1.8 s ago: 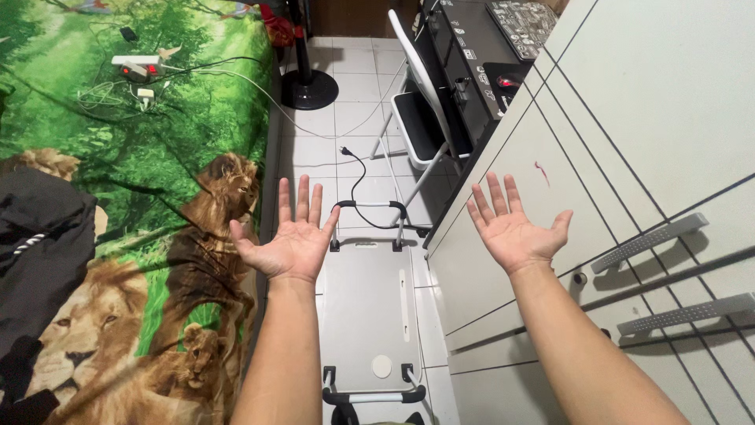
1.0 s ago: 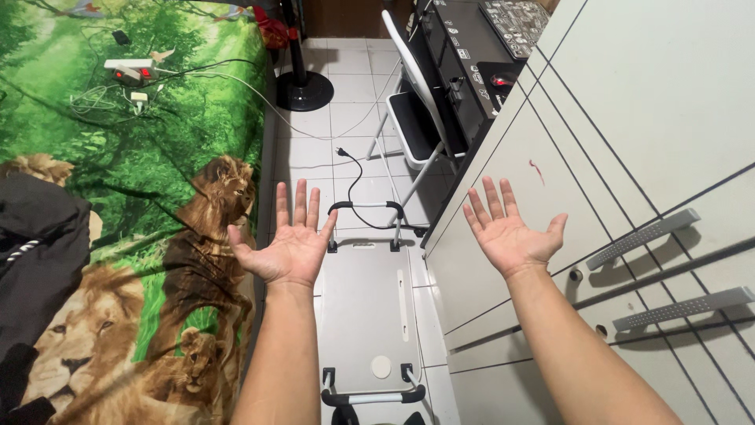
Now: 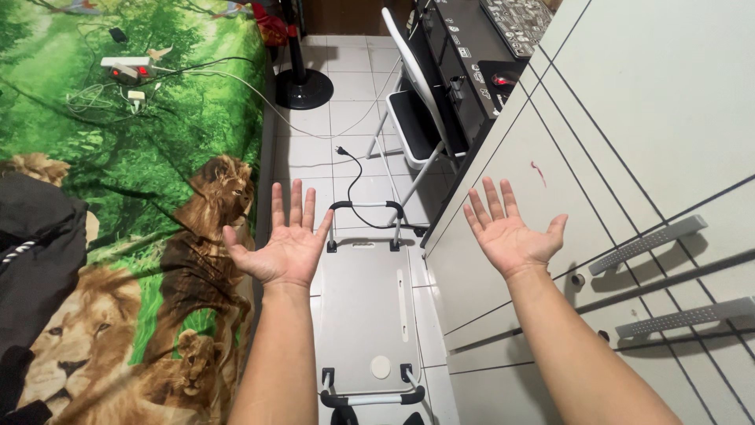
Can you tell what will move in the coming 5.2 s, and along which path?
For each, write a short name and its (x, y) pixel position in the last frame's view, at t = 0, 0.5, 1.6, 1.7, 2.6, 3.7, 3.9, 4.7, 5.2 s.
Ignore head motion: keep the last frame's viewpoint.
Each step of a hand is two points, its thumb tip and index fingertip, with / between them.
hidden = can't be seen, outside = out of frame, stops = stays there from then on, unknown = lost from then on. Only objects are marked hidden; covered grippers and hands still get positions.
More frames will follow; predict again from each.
left hand: (224, 227)/(276, 182) (227, 234)/(276, 190) (311, 242)/(335, 243) (318, 251)/(339, 254) (377, 373)/(367, 382) outside/(369, 423) outside outside/(379, 419) (381, 413)/(382, 406)
right hand: (566, 214)/(503, 180) (562, 212)/(498, 181) (485, 232)/(443, 237) (474, 243)/(435, 249) (399, 374)/(406, 378) outside outside outside/(404, 420) (401, 415)/(408, 410)

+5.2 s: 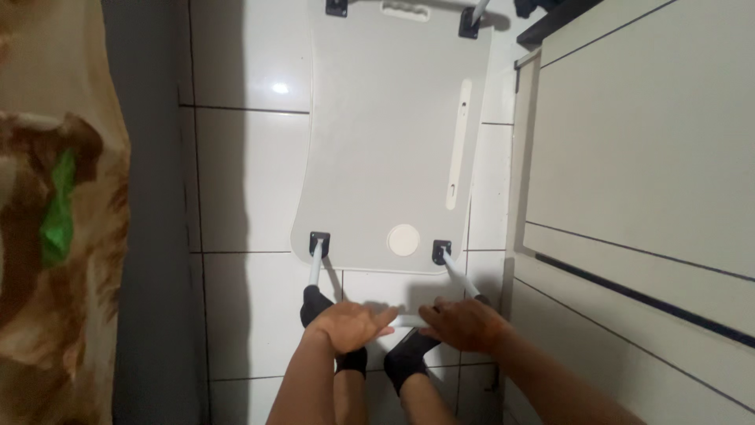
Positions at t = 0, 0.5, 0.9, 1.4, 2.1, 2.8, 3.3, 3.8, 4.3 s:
light grey folding lap table: (392, 132) (392, 132) (392, 132) (392, 132) (392, 118) (386, 107) (395, 110) (398, 108) (395, 146)
left hand: (391, 331)/(389, 312) (399, 318)/(392, 303) (340, 316)/(368, 287) (340, 322)/(345, 308) (343, 206)/(354, 181) (344, 178)/(343, 123) (332, 202)/(315, 167) (331, 200)/(320, 192) (326, 240)/(320, 224)
right hand: (423, 331)/(434, 320) (431, 320)/(437, 299) (429, 326)/(434, 310) (427, 321)/(444, 308) (429, 220)/(445, 217) (414, 179)/(424, 136) (408, 185)/(428, 149) (392, 249)/(390, 222) (401, 283)/(389, 256)

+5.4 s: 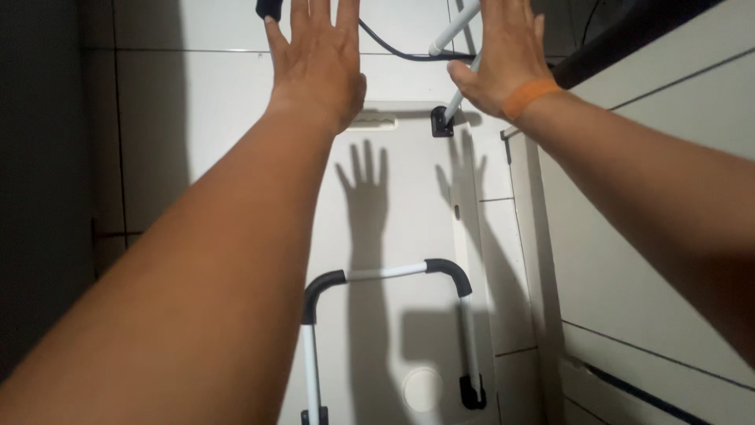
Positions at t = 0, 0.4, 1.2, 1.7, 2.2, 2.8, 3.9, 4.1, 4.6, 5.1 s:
light grey folding lap table: (383, 257) (385, 265) (386, 248) (386, 247) (386, 258) (387, 237) (385, 242) (384, 247) (382, 243) (384, 251)
left hand: (332, 74)/outside (331, 39)/(346, 10) (329, 40)/(342, 2) (334, 52)/(337, 17) (333, 83)/(364, 9) (337, 65)/(364, 50) (340, 159)/(357, 149) (340, 180)/(353, 173) (320, 236)/(349, 226) (299, 280)/(318, 263)
right hand: (457, 67)/outside (447, 59)/(450, 6) (480, 25)/(465, 4) (490, 37)/(486, 26) (501, 65)/(464, 28) (486, 105)/(468, 53) (481, 162)/(463, 143) (475, 179)/(459, 162) (453, 219)/(441, 209) (443, 262)/(427, 249)

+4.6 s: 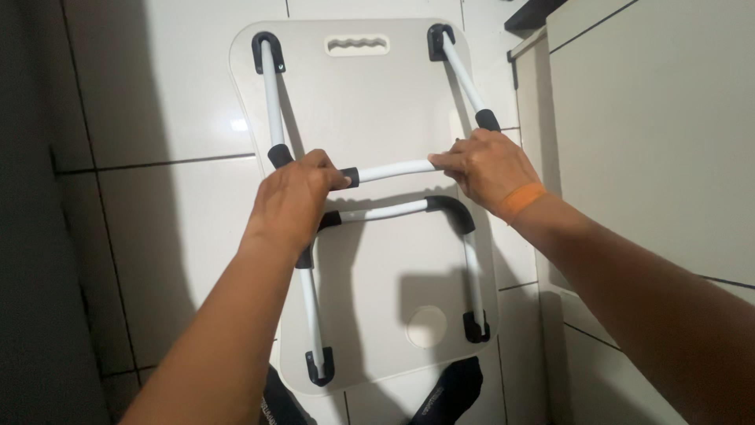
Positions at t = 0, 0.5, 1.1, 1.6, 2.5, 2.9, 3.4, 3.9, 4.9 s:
light grey folding lap table: (377, 205) (383, 215) (384, 214) (384, 212) (398, 200) stops
left hand: (307, 198)/(338, 185) (295, 249)/(314, 231) (293, 264)/(304, 226) (287, 266)/(305, 226) (280, 276)/(306, 228) (290, 260)/(306, 223) (295, 257)/(307, 226) (289, 248)/(301, 213) (239, 146)/(229, 139)
right hand: (447, 169)/(434, 159) (442, 217)/(425, 205) (451, 249)/(425, 209) (452, 246)/(424, 208) (462, 246)/(425, 209) (458, 247)/(425, 205) (458, 248)/(428, 206) (452, 240)/(421, 196) (485, 205)/(455, 164)

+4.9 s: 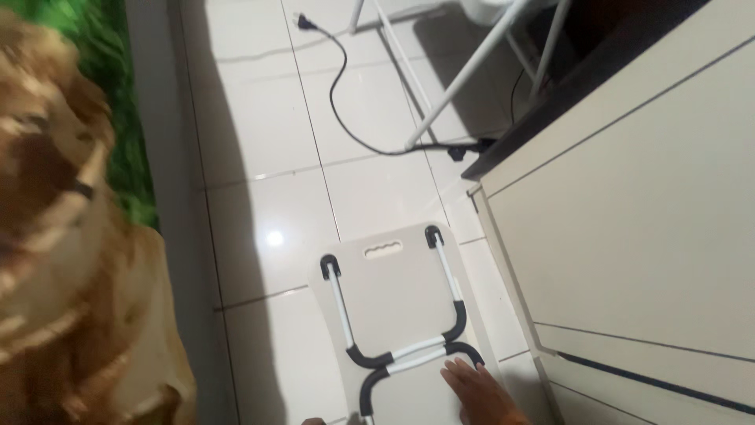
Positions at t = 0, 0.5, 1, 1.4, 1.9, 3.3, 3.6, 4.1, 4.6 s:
white folding chair with black cushions: (472, 47) (472, 47) (472, 47) (472, 47) (472, 47) outside outside outside outside
left hand: (326, 386)/(317, 374) (271, 349)/(267, 343) (265, 243)/(269, 244) (301, 46)/(302, 71) outside outside outside outside outside
right hand: (466, 398)/(445, 369) (410, 401)/(400, 356) (417, 345)/(398, 294) (475, 20)/outside outside outside outside outside outside

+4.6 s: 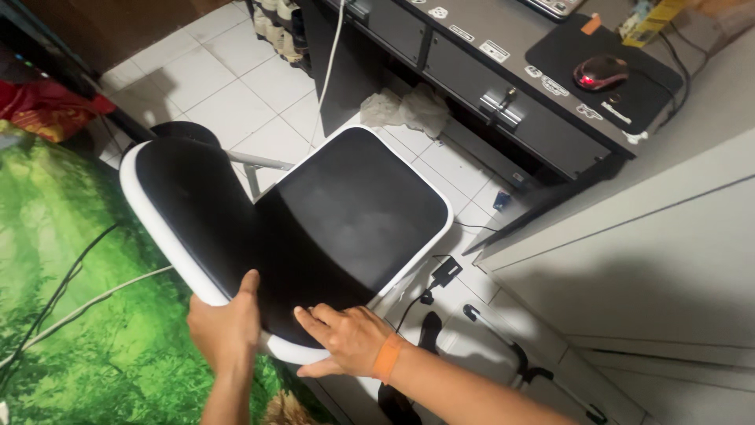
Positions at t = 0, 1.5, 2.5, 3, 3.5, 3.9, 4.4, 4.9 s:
white folding chair with black cushions: (304, 230) (303, 296) (299, 305) (304, 301) (301, 300) stops
left hand: (252, 275)/(225, 290) (184, 376)/(148, 417) (176, 380)/(95, 415) (182, 372)/(104, 402) (177, 379)/(143, 423) (196, 374)/outside (189, 385)/(160, 420) (184, 371)/(155, 391)
right hand: (304, 378)/(302, 309) (430, 234)/(428, 218) (429, 247)/(436, 234) (422, 234)/(432, 240) (417, 225)/(423, 237) (412, 232)/(430, 233) (413, 237)/(439, 231) (415, 241)/(431, 239)

